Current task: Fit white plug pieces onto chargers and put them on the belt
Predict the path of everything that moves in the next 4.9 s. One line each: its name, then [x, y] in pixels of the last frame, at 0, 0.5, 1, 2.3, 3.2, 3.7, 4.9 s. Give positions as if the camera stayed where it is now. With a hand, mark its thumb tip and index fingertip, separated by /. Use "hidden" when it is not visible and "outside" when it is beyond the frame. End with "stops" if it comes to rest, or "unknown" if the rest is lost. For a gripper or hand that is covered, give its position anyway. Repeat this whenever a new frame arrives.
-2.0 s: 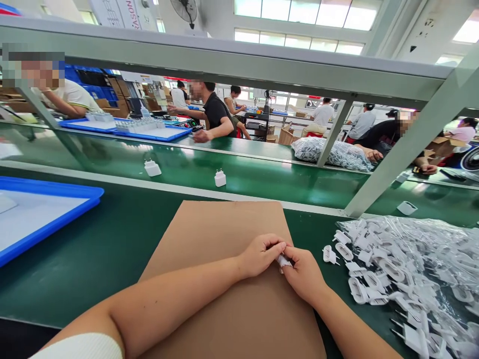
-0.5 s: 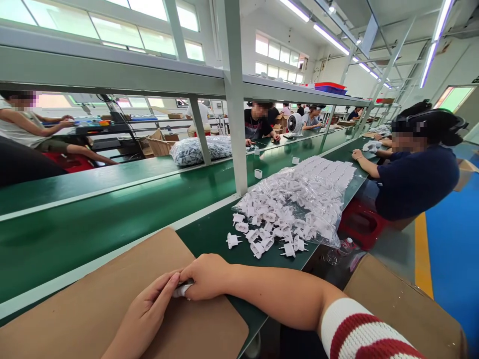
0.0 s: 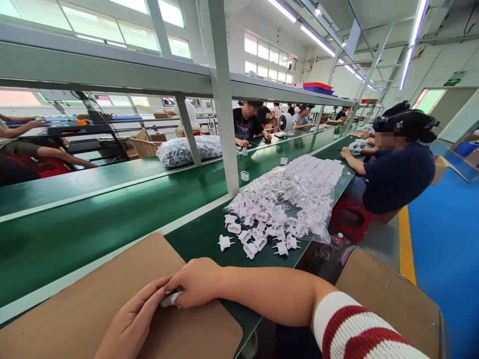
white two-pin plug piece: [225, 242] [225, 242] [225, 242] [225, 242] [225, 242] [221, 244] [182, 260]
left hand: [163, 287]/[173, 282] [167, 289]/[173, 283] [170, 289]/[173, 284] [169, 290]/[172, 286] [173, 291]/[176, 279] [165, 285]/[173, 269] [136, 271]/[134, 266]
right hand: [166, 304]/[161, 298] [168, 301]/[164, 300] [168, 302]/[165, 300] [169, 301]/[167, 300] [175, 298]/[171, 296] [226, 241]/[212, 236] [182, 263]/[170, 252]

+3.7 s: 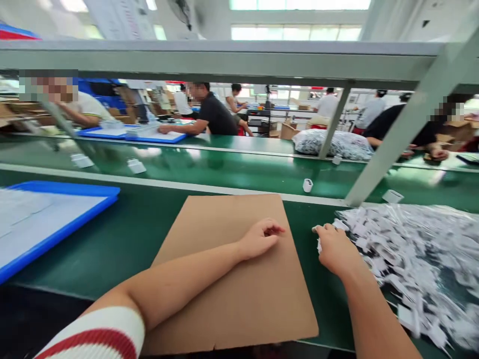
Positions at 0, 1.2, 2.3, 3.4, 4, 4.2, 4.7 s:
white two-pin plug piece: [320, 245] [291, 233] [280, 252] [265, 237] [266, 239] [273, 240] [250, 177]
white charger body: [308, 185] [308, 185] hidden [264, 243] [262, 242] [271, 241] [248, 181]
left hand: [277, 239]/[284, 233] [269, 217]/[267, 212] unknown
right hand: [329, 247]/[315, 232] [294, 235]/[289, 220] [281, 257]/[275, 255] [285, 246]/[279, 247] [284, 248]/[277, 243] [282, 246]/[275, 235] [337, 242]/[328, 227]

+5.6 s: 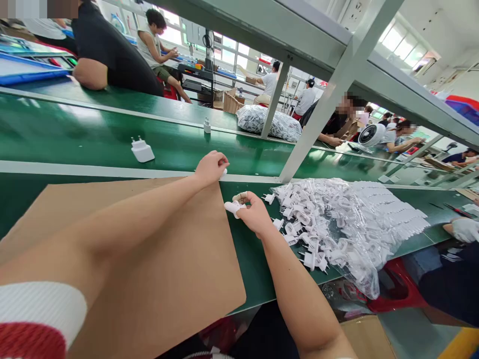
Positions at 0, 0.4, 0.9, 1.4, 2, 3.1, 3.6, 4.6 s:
white charger body: [223, 174] [204, 218] [201, 228] [185, 224] [187, 224] [178, 225] [180, 224] [176, 228]
white two-pin plug piece: [232, 207] [235, 201] [230, 205] [207, 220] [220, 224] [208, 220] [208, 216] [210, 215]
left hand: [229, 166]/[228, 165] [218, 195]/[218, 182] [218, 229]/[215, 206] [217, 229]/[212, 225] [214, 238]/[209, 201] [213, 229]/[208, 223] [213, 228]/[210, 222] [214, 225]/[213, 221]
right hand: [228, 209]/[233, 201] [233, 199]/[234, 194] [229, 209]/[232, 193] [215, 221]/[209, 212] [220, 226]/[216, 215] [220, 222]/[208, 219] [220, 219]/[209, 212] [220, 220]/[210, 215]

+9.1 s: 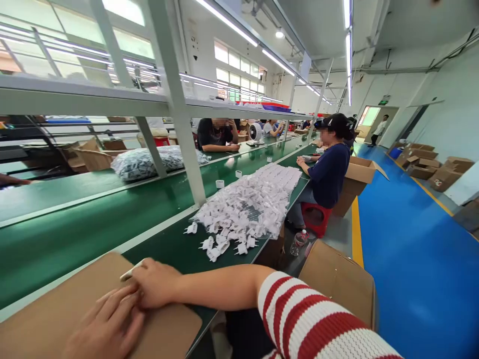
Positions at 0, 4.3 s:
left hand: [139, 302]/[141, 299] [111, 305]/[114, 304]
right hand: [128, 304]/[121, 278] outside

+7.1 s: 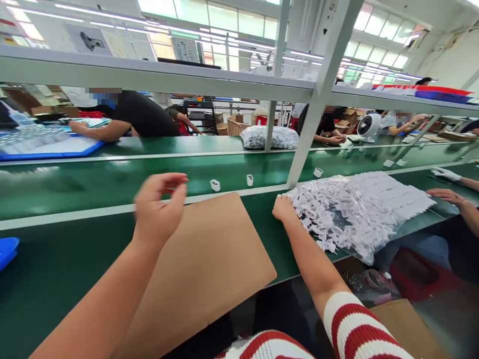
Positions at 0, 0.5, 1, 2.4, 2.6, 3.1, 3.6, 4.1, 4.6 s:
white charger body: [216, 185] [210, 184] [234, 225] [228, 230] [228, 229] [229, 229] [231, 227] [231, 226] [214, 192]
white two-pin plug piece: hidden [262, 201] [253, 208] [234, 226] [233, 225] [235, 225] [236, 224] [236, 223] [216, 189]
left hand: [186, 192]/[184, 182] [216, 188]/[212, 183] [246, 228]/[238, 224] [241, 230]/[235, 231] [241, 229]/[235, 231] [241, 230]/[237, 231] [241, 229]/[237, 230] [241, 229]/[239, 221] [221, 193]/[216, 191]
right hand: [276, 206]/[275, 198] [261, 199]/[256, 199] [252, 211]/[249, 204] [243, 227]/[241, 228] [242, 225]/[240, 227] [245, 228]/[238, 227] [244, 228]/[238, 227] [240, 228]/[236, 221] [303, 252]/[293, 240]

